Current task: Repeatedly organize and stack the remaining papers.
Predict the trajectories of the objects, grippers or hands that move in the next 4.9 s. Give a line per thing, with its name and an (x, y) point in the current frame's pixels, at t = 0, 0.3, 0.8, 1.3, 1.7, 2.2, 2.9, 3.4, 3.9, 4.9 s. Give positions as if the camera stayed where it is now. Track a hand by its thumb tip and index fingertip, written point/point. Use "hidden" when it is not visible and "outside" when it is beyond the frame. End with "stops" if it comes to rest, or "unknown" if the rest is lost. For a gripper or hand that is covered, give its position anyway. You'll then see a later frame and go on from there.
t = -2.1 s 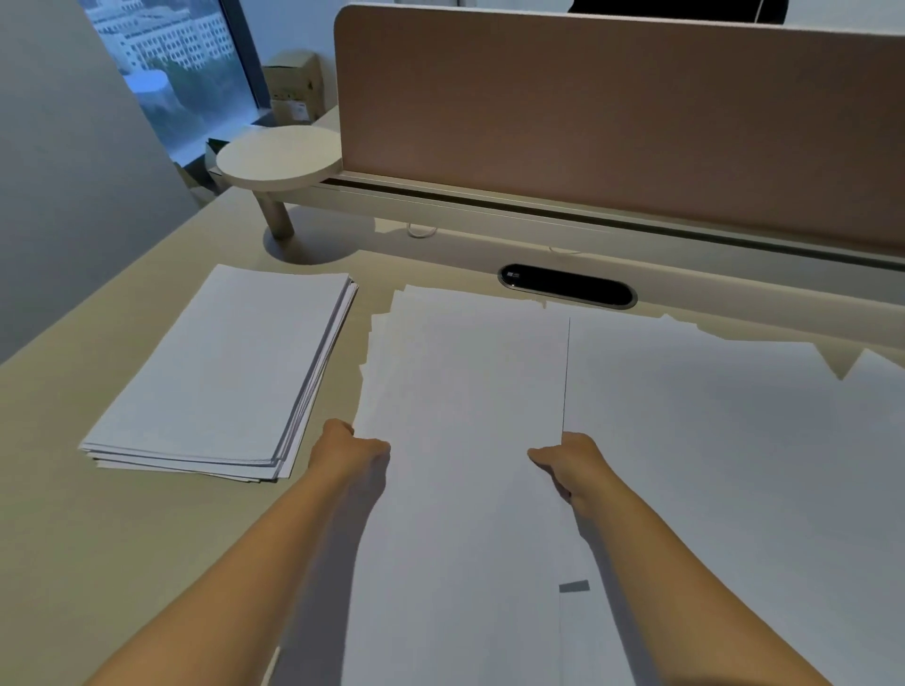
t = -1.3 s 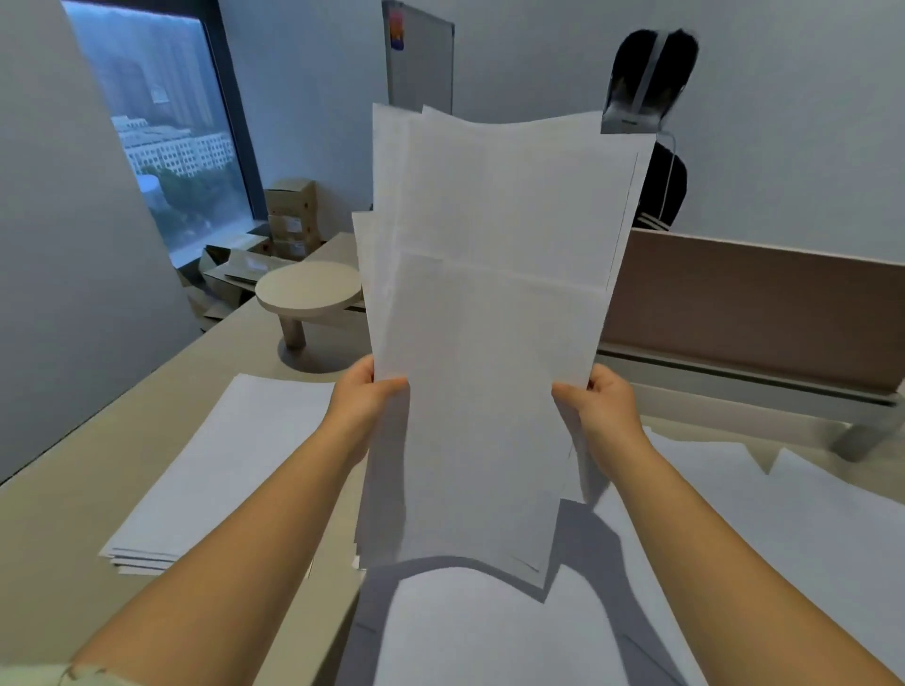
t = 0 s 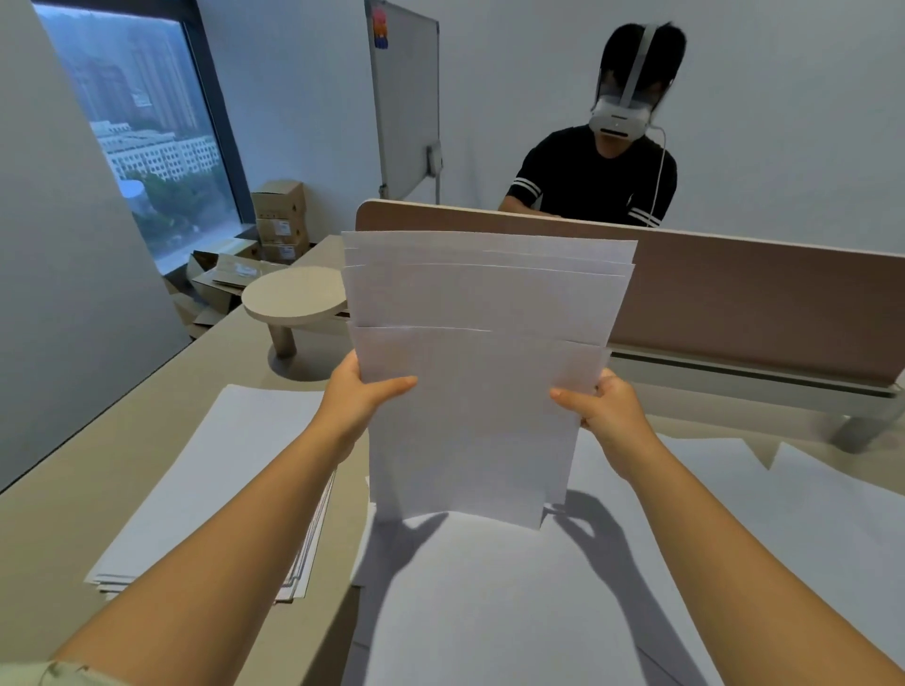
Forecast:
bundle of white paper sheets: (482, 379) (482, 379) (486, 457) (501, 440) (512, 446) (519, 450) (344, 457) (256, 480) (250, 473) (250, 473)
left hand: (412, 375)/(399, 341) (429, 397)/(423, 371) (430, 408)/(424, 388) (449, 464)/(435, 429) (468, 471)/(449, 434) (483, 498)/(468, 462) (259, 459)/(264, 447) (172, 480)/(176, 455) (274, 453)/(260, 428) (458, 572)/(450, 581)
right hand: (548, 390)/(552, 366) (523, 400)/(531, 384) (536, 409)/(547, 397) (552, 457)/(564, 445) (562, 469)/(570, 447) (566, 489)/(568, 467) (417, 448)/(420, 451) (331, 473)/(323, 474) (435, 472)/(438, 464) (616, 586)/(622, 575)

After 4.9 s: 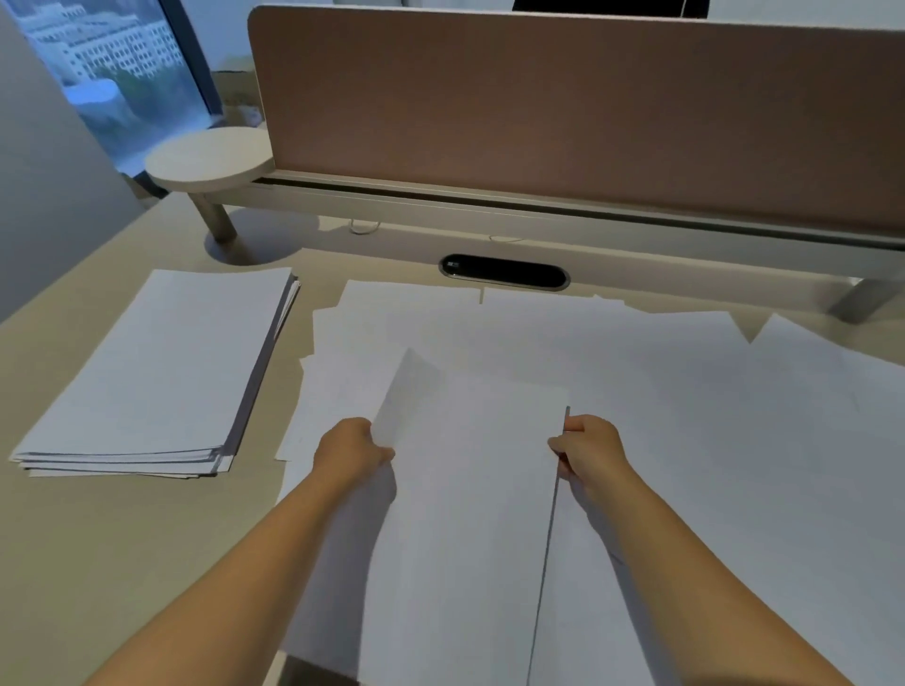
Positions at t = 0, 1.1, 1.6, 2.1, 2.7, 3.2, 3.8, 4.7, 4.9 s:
bundle of white paper sheets: (464, 516) (531, 450) (528, 451) (517, 456) (451, 466) (434, 461) (393, 452) (552, 496) (589, 496)
left hand: (388, 446)/(378, 453) (454, 384)/(419, 362) (469, 394)/(429, 371) (436, 431)/(436, 425) (386, 432)/(331, 409) (336, 439)/(326, 439) (305, 437)/(308, 438) (494, 444)/(449, 418) (540, 454)/(487, 423)
right hand: (558, 457)/(561, 445) (656, 420)/(702, 408) (596, 410)/(625, 388) (591, 459)/(594, 446) (523, 429)/(555, 403) (507, 423)/(537, 412) (458, 426)/(459, 416) (710, 491)/(771, 476) (681, 474)/(717, 455)

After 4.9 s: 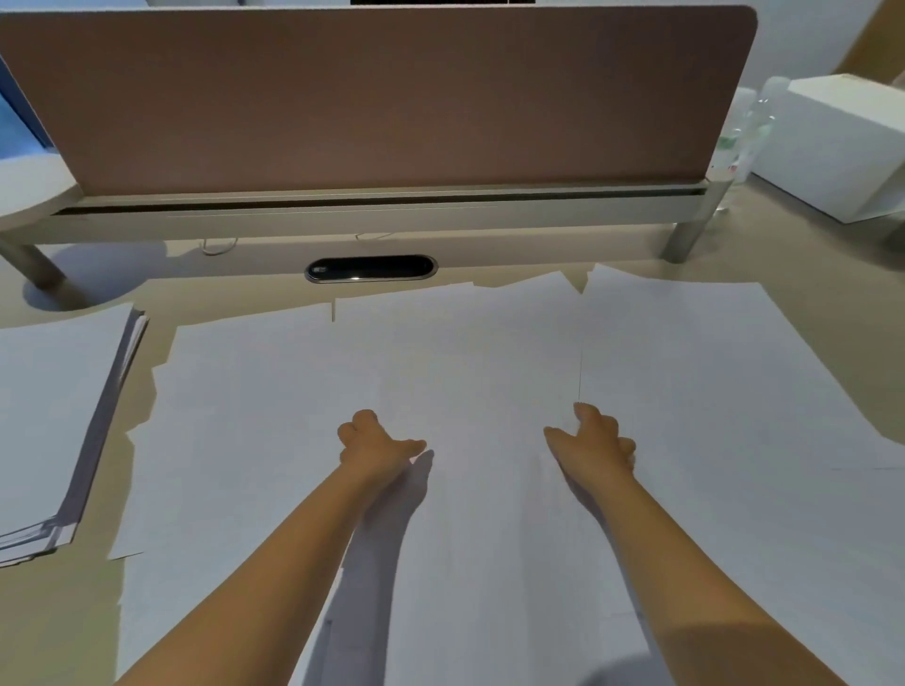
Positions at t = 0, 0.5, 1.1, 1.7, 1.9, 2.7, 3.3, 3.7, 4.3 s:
bundle of white paper sheets: (474, 467) (479, 470) (491, 455) (459, 412) (470, 427) (484, 434) (414, 438) (424, 409) (440, 441)
left hand: (420, 439)/(369, 421) (421, 438)/(359, 428) (403, 448)/(397, 441) (360, 372)/(360, 382) (378, 396)/(351, 401) (396, 440)/(401, 449) (295, 455)/(295, 462) (322, 432)/(334, 419) (331, 456)/(271, 454)
right hand: (547, 426)/(579, 400) (563, 452)/(608, 430) (601, 436)/(607, 428) (585, 413)/(586, 419) (580, 400)/(595, 406) (580, 418)/(576, 421) (594, 404)/(581, 395) (597, 414)/(591, 413) (515, 411)/(540, 396)

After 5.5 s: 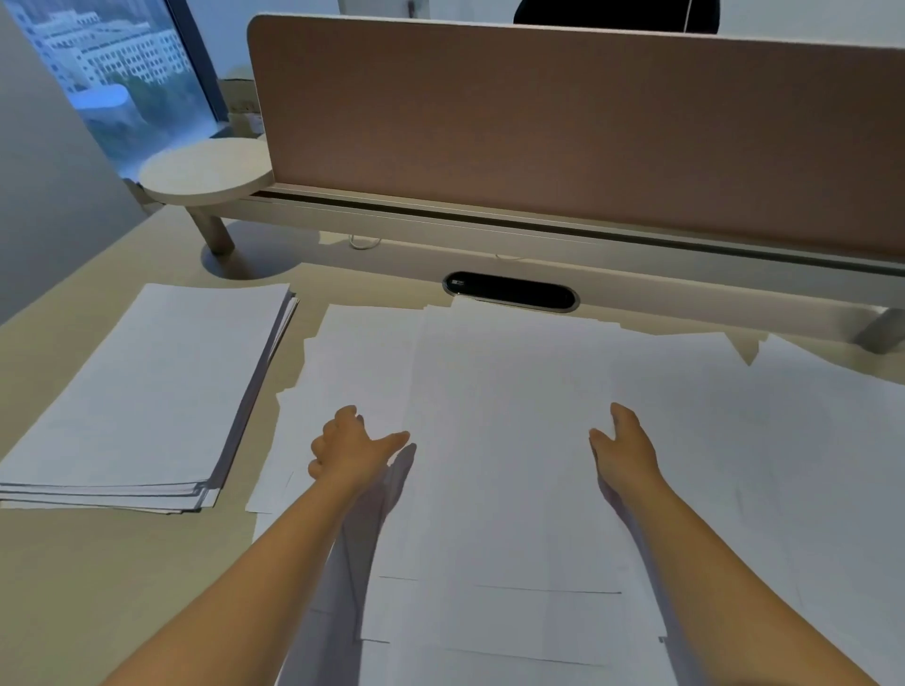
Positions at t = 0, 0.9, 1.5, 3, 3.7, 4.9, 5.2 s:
bundle of white paper sheets: (502, 460) (459, 478) (485, 282) (481, 359) (493, 360) (179, 355) (155, 373)
left hand: (403, 426)/(349, 404) (401, 476)/(380, 471) (349, 296)/(342, 263) (410, 378)/(400, 337) (418, 354)/(412, 314) (64, 357)/(108, 342) (56, 372)/(82, 345)
right hand: (596, 426)/(612, 400) (527, 470)/(525, 456) (593, 335)/(594, 304) (546, 378)/(558, 353) (572, 361)/(585, 329) (287, 346)/(268, 350) (259, 377)/(228, 370)

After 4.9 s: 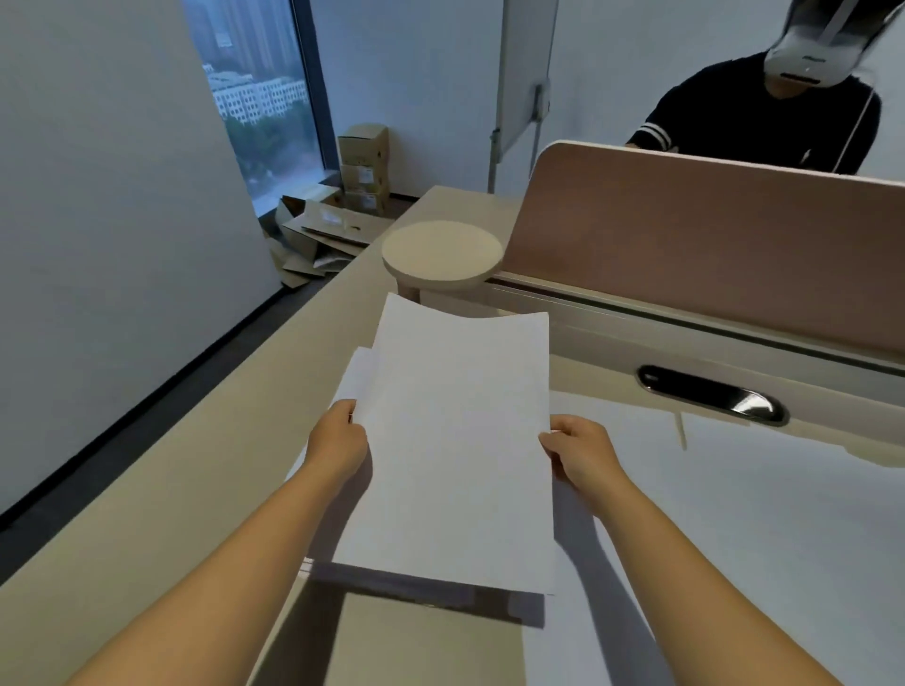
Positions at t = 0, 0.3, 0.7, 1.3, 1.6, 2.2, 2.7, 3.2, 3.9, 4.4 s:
bundle of white paper sheets: (452, 446) (401, 450) stops
bundle of white paper sheets: hidden hidden hidden (707, 632) (705, 638) (734, 624) (759, 609) (727, 607) (716, 620) (709, 618)
left hand: (342, 431)/(366, 415) (306, 435)/(318, 407) (383, 416)/(383, 401) (616, 570)/(578, 540) (606, 594)/(550, 560) (630, 559)/(591, 529) (686, 549)/(673, 545) (621, 541)/(587, 520) (648, 564)/(593, 502) (570, 539)/(564, 543)
right hand: (550, 447)/(539, 452) (490, 464)/(477, 459) (551, 455)/(545, 444) (891, 626)/(877, 598) (902, 656)/outside outside (870, 589)/(845, 564) outside (880, 642)/(896, 625) outside

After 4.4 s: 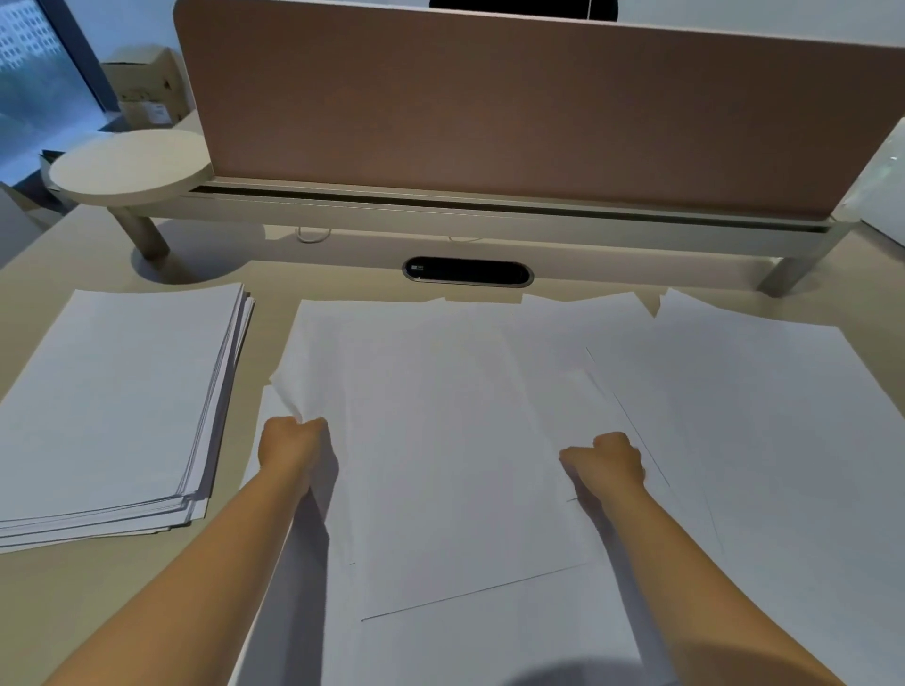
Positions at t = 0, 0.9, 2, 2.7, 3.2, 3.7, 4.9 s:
bundle of white paper sheets: (441, 455) (420, 432) (418, 402) (492, 467) (488, 505) (446, 384) (435, 244)
left hand: (318, 428)/(319, 435) (327, 393)/(329, 406) (349, 406)/(351, 383) (413, 453)/(402, 441) (425, 467)/(420, 469) (354, 373)/(340, 358) (383, 285)/(377, 248)
right hand: (572, 468)/(588, 464) (521, 391)/(512, 375) (565, 417)/(575, 434) (640, 470)/(655, 484) (569, 423)/(551, 439) (517, 392)/(514, 373) (498, 270)/(512, 253)

